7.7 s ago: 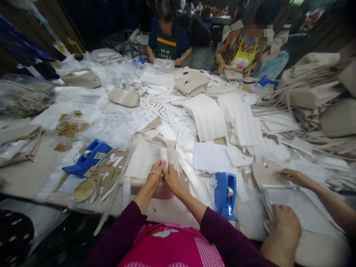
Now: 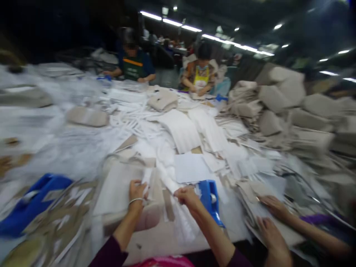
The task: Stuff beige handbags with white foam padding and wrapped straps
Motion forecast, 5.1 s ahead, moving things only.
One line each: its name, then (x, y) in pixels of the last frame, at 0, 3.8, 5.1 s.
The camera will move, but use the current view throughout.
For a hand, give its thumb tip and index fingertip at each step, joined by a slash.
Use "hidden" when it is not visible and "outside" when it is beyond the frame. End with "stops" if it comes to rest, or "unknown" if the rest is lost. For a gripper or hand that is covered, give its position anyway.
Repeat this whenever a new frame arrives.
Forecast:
beige strap in a translucent sleeve: hidden (25, 228) (100, 174)
left hand: (154, 183)/(154, 184) (40, 192)/(37, 197) (84, 185)/(86, 186)
right hand: (174, 193)/(176, 198) (130, 190)/(133, 183) (134, 144)/(124, 146)

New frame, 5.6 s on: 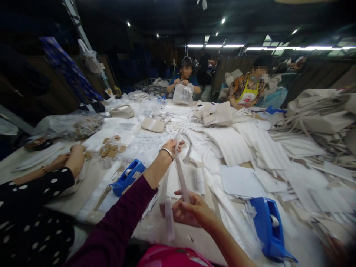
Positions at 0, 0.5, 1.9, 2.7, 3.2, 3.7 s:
left hand: (179, 141)/(181, 139) (181, 160)/(184, 161) unknown
right hand: (185, 203)/(178, 194) (183, 190)/(180, 194) (186, 188)/(185, 189) (183, 176)/(178, 177) (183, 174)/(183, 178) (182, 183)/(182, 187)

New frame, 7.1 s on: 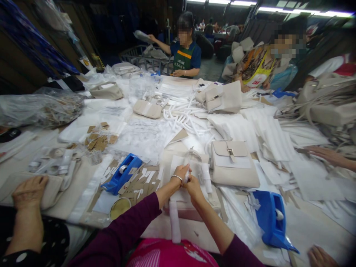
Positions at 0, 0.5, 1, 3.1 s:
beige strap in a translucent sleeve: (187, 177) (184, 173) (183, 175) (180, 181)

